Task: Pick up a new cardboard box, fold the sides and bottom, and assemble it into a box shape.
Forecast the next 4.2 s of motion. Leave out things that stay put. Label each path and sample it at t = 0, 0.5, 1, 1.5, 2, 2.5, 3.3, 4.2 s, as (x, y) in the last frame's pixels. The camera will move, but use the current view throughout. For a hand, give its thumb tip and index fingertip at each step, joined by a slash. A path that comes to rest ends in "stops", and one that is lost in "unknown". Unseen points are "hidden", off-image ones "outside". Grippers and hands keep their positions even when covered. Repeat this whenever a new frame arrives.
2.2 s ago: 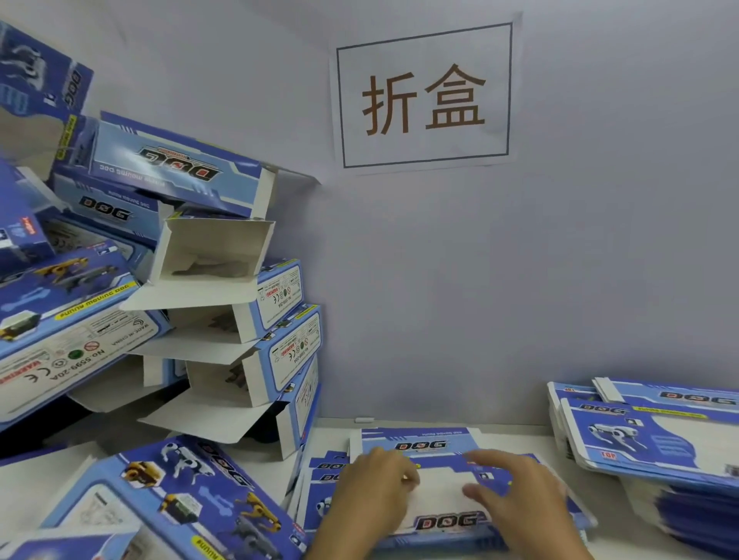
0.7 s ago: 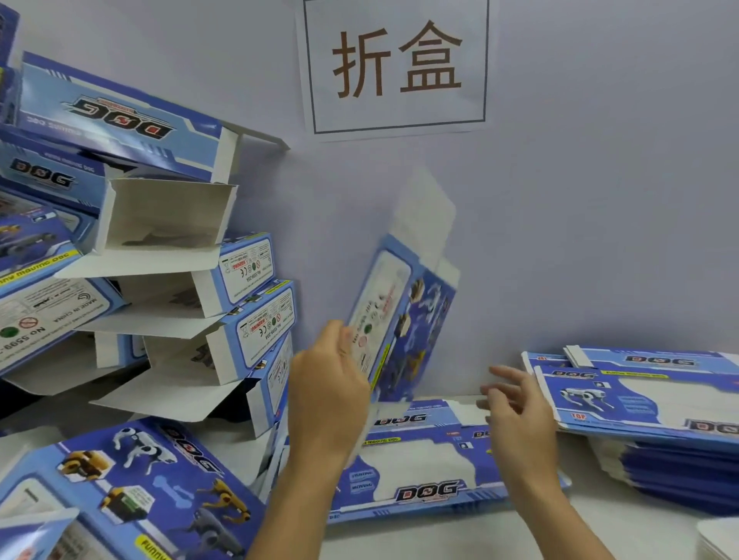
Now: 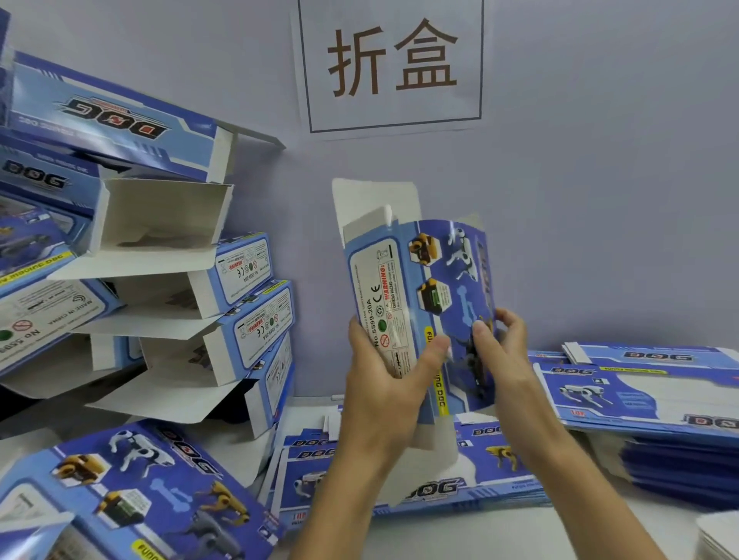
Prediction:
blue robot dog toy box: (421, 318) (468, 337) (413, 371) (412, 389) (436, 407) (436, 414) (428, 411) (481, 458)
left hand: (448, 336)/(392, 308) (432, 365)/(422, 329) (387, 302)/(381, 296) (395, 293)/(336, 235) (381, 279)/(393, 297) (368, 300)/(376, 264) (332, 276)/(346, 254) (382, 337)/(394, 327)
right hand: (481, 327)/(474, 306) (524, 322)/(491, 303) (428, 346)/(458, 294) (431, 338)/(481, 249) (467, 291)/(446, 291) (480, 308)/(467, 271) (453, 330)/(469, 251) (462, 344)/(433, 337)

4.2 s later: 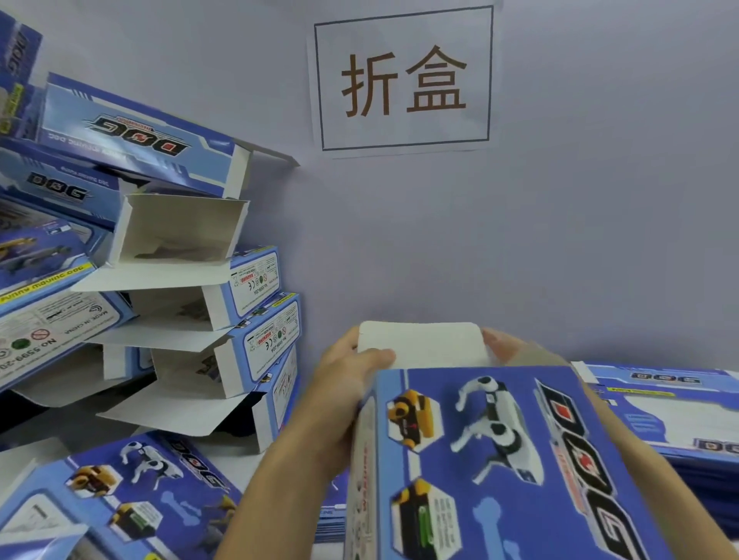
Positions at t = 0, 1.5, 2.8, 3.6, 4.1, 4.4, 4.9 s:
blue robot dog toy box: (491, 479) (467, 396) (425, 426) (425, 425) (432, 422) (426, 422) (416, 409)
left hand: (392, 354)/(403, 344) (400, 281)/(389, 261) (359, 302)/(380, 314) (397, 309)/(403, 313) (412, 324)/(428, 306) (418, 344)/(415, 329) (407, 335)/(391, 303)
right hand: (472, 363)/(442, 355) (487, 340)/(514, 250) (495, 310)/(447, 319) (468, 345)/(453, 333) (480, 342)/(469, 336) (471, 352)/(465, 343) (471, 320)/(479, 287)

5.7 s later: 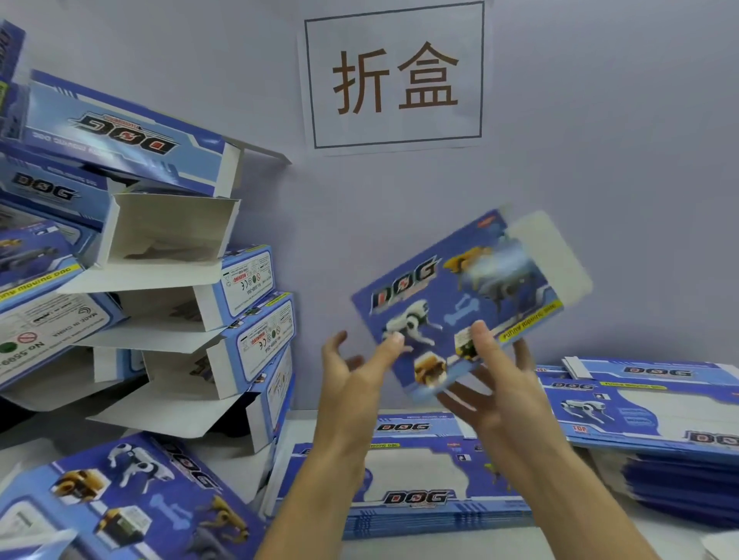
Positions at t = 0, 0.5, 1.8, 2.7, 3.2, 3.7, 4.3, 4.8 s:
blue robot dog toy box: (456, 303) (407, 446) (410, 450) (439, 454) (459, 473) (470, 503) (477, 503) (485, 495)
left hand: (397, 332)/(357, 318) (385, 339)/(372, 319) (340, 364)/(367, 364) (376, 352)/(363, 318) (389, 392)/(396, 393) (400, 408)/(407, 423) (413, 411)/(409, 391) (415, 392)/(409, 373)
right hand: (470, 334)/(487, 316) (427, 384)/(449, 335) (473, 358)/(440, 354) (454, 365)/(473, 315) (472, 383)/(435, 401) (454, 423)/(444, 412) (451, 411)/(440, 393) (463, 406)/(452, 385)

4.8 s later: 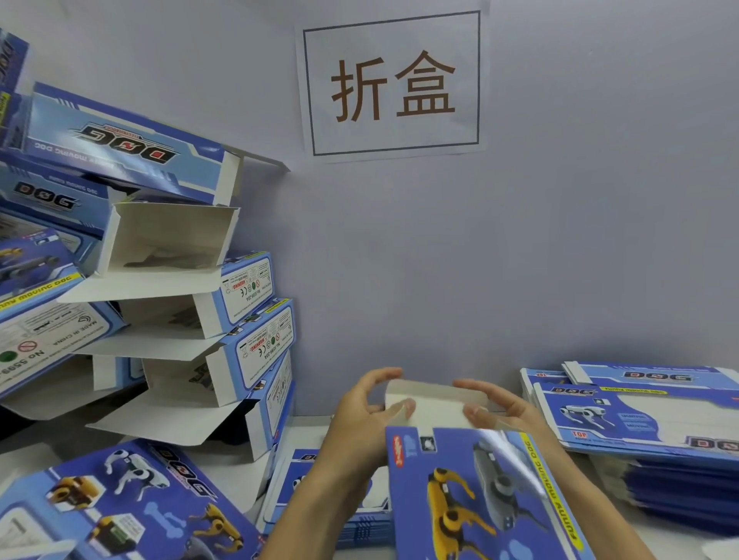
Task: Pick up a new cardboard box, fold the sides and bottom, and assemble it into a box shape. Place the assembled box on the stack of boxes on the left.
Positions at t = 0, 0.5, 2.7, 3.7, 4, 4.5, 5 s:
blue robot dog toy box: (485, 502) (500, 416) outside hidden hidden hidden hidden
blue robot dog toy box: (375, 491) (375, 491) (409, 461) (463, 348) (429, 391) (417, 388) (415, 384)
left hand: (414, 398)/(408, 380) (379, 354)/(418, 383) (412, 448)/(397, 425) (368, 394)/(355, 372) (350, 374)/(355, 354) (365, 356)/(360, 334) (422, 358)/(381, 320)
right hand: (462, 412)/(451, 391) (641, 341)/(651, 325) (418, 457)/(428, 426) (536, 370)/(514, 386) (507, 380)/(485, 389) (484, 370)/(480, 354) (433, 353)/(428, 344)

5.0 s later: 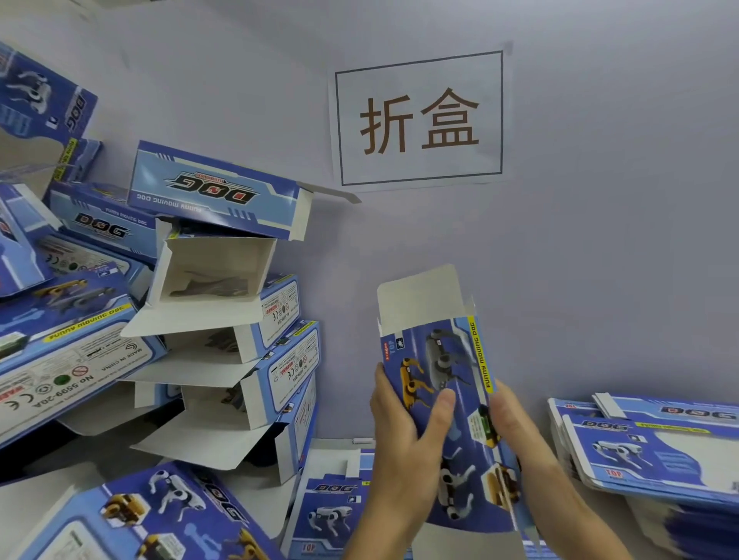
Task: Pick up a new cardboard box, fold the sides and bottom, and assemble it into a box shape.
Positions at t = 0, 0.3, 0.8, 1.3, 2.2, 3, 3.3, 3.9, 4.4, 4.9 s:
blue robot dog toy box: (450, 425) (451, 414) (438, 421) (457, 433) (465, 452) (457, 453) (462, 461) (454, 469) (466, 466) (461, 463)
left hand: (450, 390)/(409, 350) (404, 371)/(393, 347) (395, 380)/(397, 372) (430, 383)/(441, 387) (432, 368)/(430, 359) (405, 343)/(386, 286) (426, 350)/(422, 308) (416, 347)/(395, 309) (399, 333)/(401, 305) (403, 327)/(430, 348)
right hand: (461, 386)/(454, 373) (472, 407)/(488, 361) (463, 413)/(456, 378) (506, 385)/(507, 359) (520, 366)/(506, 348) (493, 358)/(521, 295) (509, 366)/(523, 303) (482, 365)/(475, 331) (509, 363)/(480, 327) (509, 358)/(482, 324)

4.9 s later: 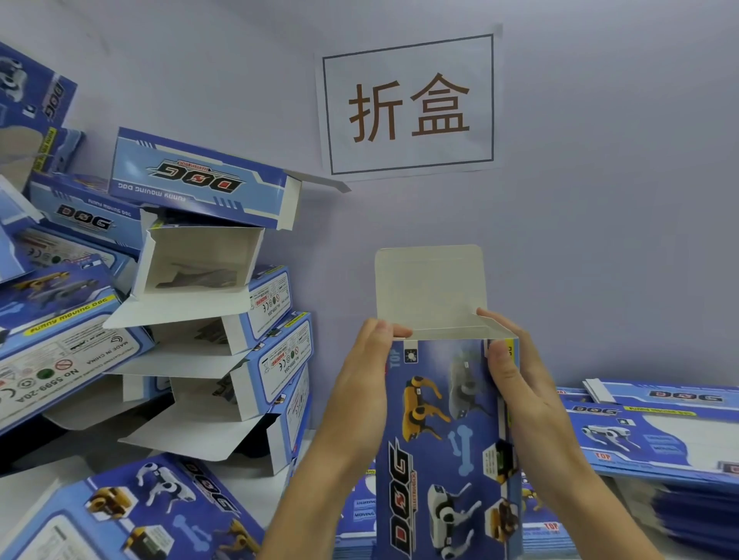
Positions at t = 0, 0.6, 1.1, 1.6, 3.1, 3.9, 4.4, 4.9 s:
blue robot dog toy box: (450, 448) (461, 460) (458, 464) (460, 447) (399, 487) (409, 491) (411, 482) (446, 456)
left hand: (392, 314)/(419, 335) (398, 335)/(402, 308) (388, 336)/(396, 298) (368, 335)/(405, 342) (395, 378)/(410, 373) (398, 372)/(409, 352) (369, 360)/(373, 346) (352, 329)/(370, 339)
right hand: (498, 343)/(471, 311) (497, 328)/(490, 312) (504, 347)/(488, 291) (536, 353)/(496, 345) (474, 360)/(457, 352) (455, 371)/(445, 362) (463, 343)/(435, 326) (467, 358)/(464, 325)

